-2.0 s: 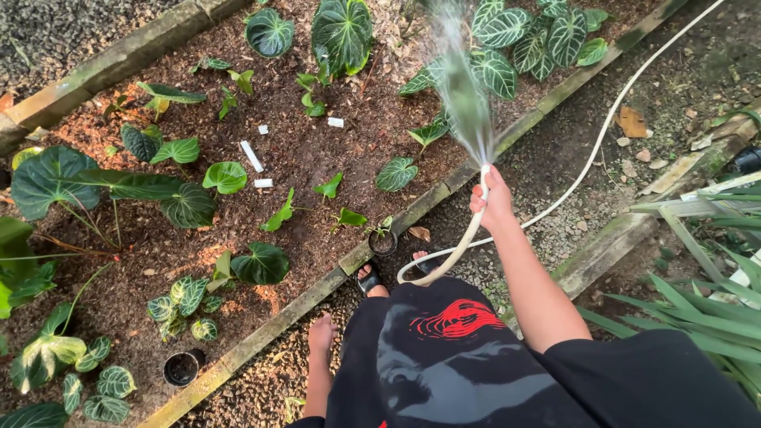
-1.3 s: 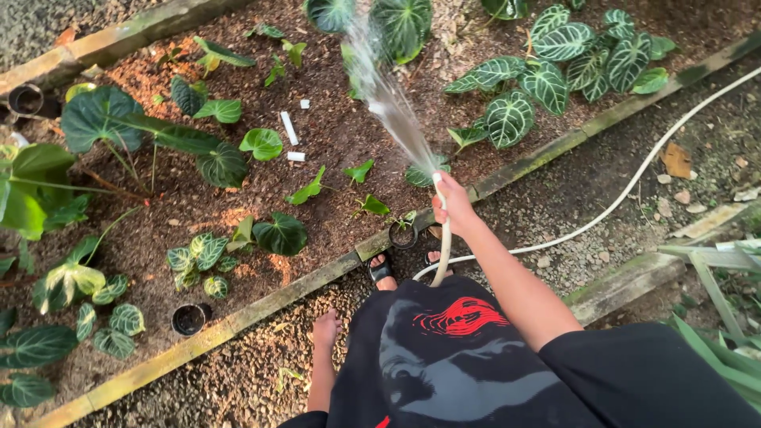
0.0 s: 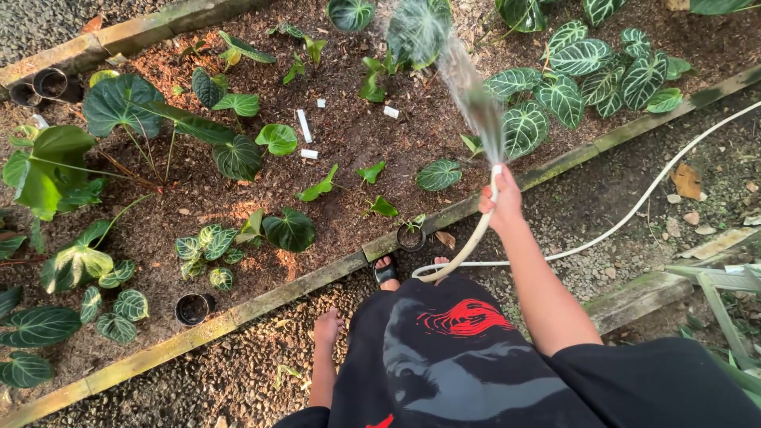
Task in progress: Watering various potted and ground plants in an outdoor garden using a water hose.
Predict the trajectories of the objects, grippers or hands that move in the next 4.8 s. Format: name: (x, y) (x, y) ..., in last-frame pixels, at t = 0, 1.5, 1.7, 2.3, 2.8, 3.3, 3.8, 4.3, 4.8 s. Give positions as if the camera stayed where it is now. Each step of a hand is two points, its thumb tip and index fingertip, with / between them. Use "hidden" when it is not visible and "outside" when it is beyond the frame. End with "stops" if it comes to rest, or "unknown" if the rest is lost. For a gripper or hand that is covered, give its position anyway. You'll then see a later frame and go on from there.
white garden hose: (480, 229) (522, 230) (513, 228) (489, 228) (440, 248) (440, 264) (456, 264) (424, 276) (375, 300)
left hand: (334, 303)/(341, 310) (336, 288)/(341, 295) (337, 284)/(342, 290) (335, 297)/(341, 303) (339, 324)/(348, 332) (352, 345)/(360, 349) (366, 368)/(375, 372) (324, 374)/(348, 378) (283, 389)/(310, 400)
right hand: (499, 175)/(492, 161) (560, 175)/(553, 162) (543, 170)/(538, 158) (503, 166)/(493, 153) (416, 192)/(405, 181) (403, 213)/(391, 201) (431, 211)/(417, 198) (400, 220)/(391, 208) (355, 243)/(350, 226)

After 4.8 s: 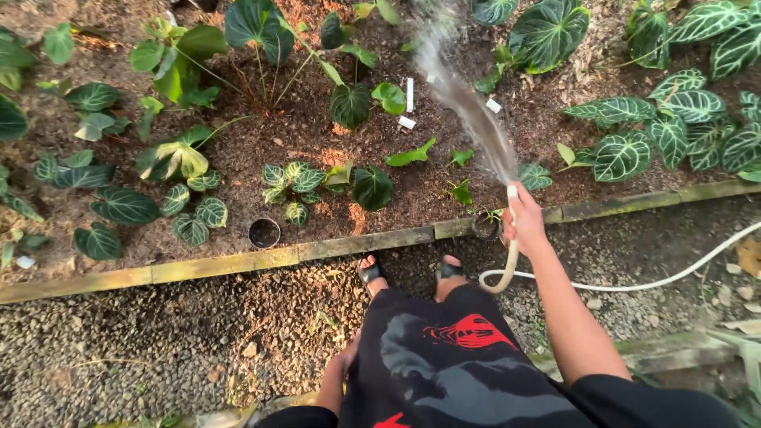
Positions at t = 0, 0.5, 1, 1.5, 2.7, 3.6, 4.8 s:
white garden hose: (512, 257) (492, 251) (494, 242) (501, 243) (500, 256) (489, 260) (494, 264)
left hand: (361, 324)/(377, 343) (344, 297)/(352, 310) (341, 306)/(347, 318) (342, 307)/(348, 318) (358, 289)/(361, 303) (359, 309)/(358, 313) (381, 263)/(496, 244)
right hand: (511, 200)/(506, 183) (483, 192)/(479, 175) (481, 184)/(476, 168) (492, 185)/(488, 168) (485, 198)/(478, 185) (465, 208)/(456, 194) (476, 210)/(469, 195)

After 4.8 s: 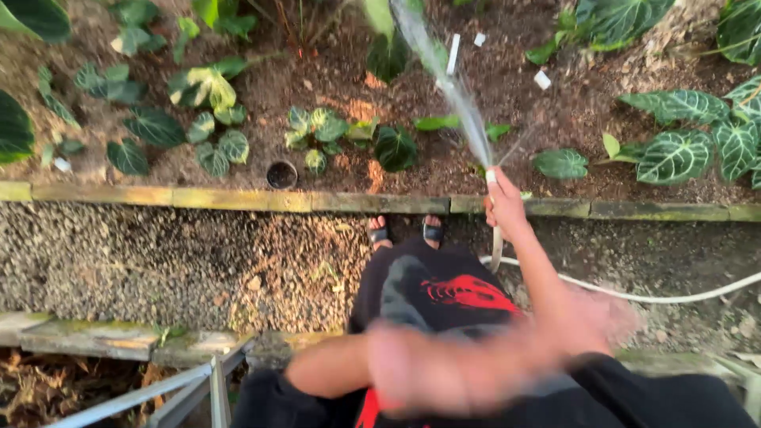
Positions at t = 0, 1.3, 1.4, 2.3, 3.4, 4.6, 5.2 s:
white garden hose: (497, 244) (485, 252) (488, 251) (480, 251) (442, 266) (393, 270) (396, 267)
left hand: (367, 213)/(492, 215) (456, 193)/(458, 191) (451, 202)/(447, 187) (381, 218)/(392, 217) (341, 225)/(335, 227) (304, 227)/(302, 224) (304, 231)/(302, 228)
right hand: (490, 185)/(487, 169) (469, 192)/(463, 177) (474, 191)/(470, 173) (447, 198)/(438, 186) (413, 206)/(412, 194) (367, 214)/(366, 201) (377, 210)/(379, 194)

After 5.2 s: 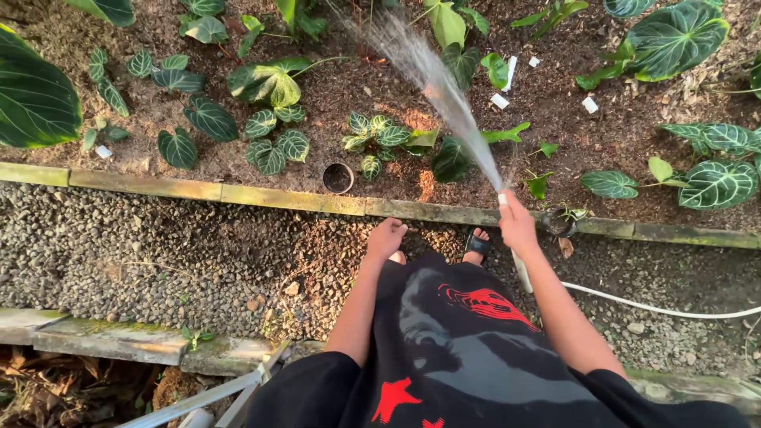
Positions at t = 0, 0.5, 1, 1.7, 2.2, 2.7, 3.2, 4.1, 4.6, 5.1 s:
white garden hose: (520, 264) (560, 277) (517, 270) (456, 247) (431, 244) (402, 243) (428, 247) (369, 279) (276, 292) (186, 267)
left hand: (405, 225)/(398, 223) (409, 219)/(403, 218) (463, 249)/(470, 240) (442, 226)/(450, 239) (416, 227)/(425, 238) (383, 226)/(398, 235) (410, 226)/(427, 233) (352, 236)/(362, 252) (246, 242)/(260, 257) (172, 226)/(176, 237)
right hand: (502, 205)/(501, 191) (478, 205)/(474, 188) (453, 186)/(454, 169) (437, 176)/(437, 158) (396, 180)/(394, 165) (344, 189)/(339, 178) (377, 182)/(376, 166) (327, 199)/(328, 199) (225, 197)/(229, 194) (163, 185)/(180, 170)

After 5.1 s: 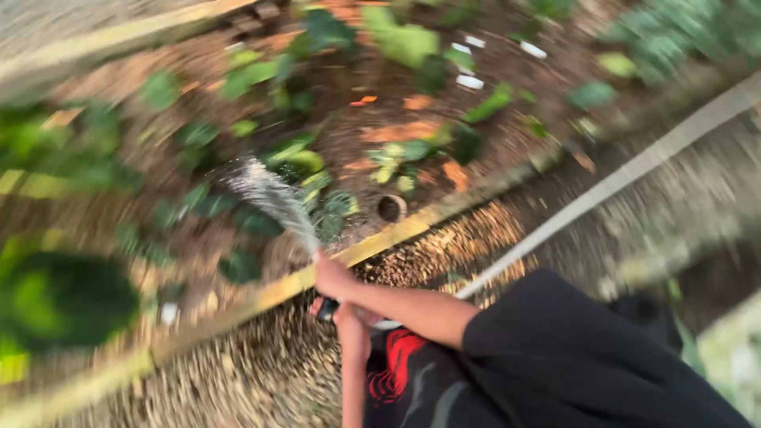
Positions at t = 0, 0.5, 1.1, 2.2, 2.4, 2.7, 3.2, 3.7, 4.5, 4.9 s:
white garden hose: (385, 325) (298, 323) (190, 381) outside outside outside outside outside outside outside
left hand: (351, 297)/(362, 304) (273, 285)/(285, 293) (176, 348)/(190, 353) outside outside outside outside outside outside outside
right hand: (321, 269)/(320, 251) (250, 254)/(259, 243) (140, 314)/(160, 296) outside outside outside outside outside (69, 375)/(75, 358) (6, 387)/(23, 359)

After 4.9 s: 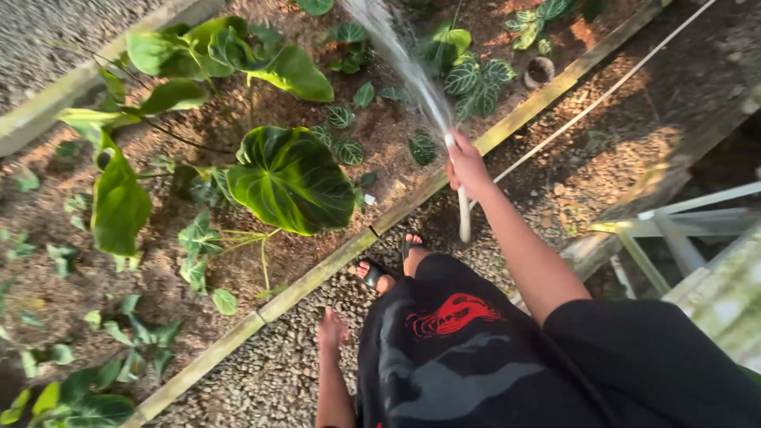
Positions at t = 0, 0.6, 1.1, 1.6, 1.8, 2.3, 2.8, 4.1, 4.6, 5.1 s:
white garden hose: (464, 207) (494, 162) (477, 134) (480, 133) (496, 134) (558, 158) (584, 189) (599, 192) (620, 197) (620, 195)
left hand: (329, 302)/(343, 313) (321, 322)/(333, 325) (366, 304)/(383, 309) (372, 313)/(390, 314) (372, 316)/(388, 314) (356, 312)/(366, 315) (348, 297)/(357, 302) (344, 286)/(352, 294) (346, 280)/(352, 287) (349, 282)/(355, 288)
right hand: (452, 147)/(447, 133) (498, 94)/(493, 82) (460, 71)/(451, 62) (464, 71)/(456, 65) (494, 71)/(485, 65) (592, 101)/(584, 104) (627, 144)/(620, 140) (654, 146)/(652, 135) (679, 151)/(678, 140) (670, 144)/(666, 134)

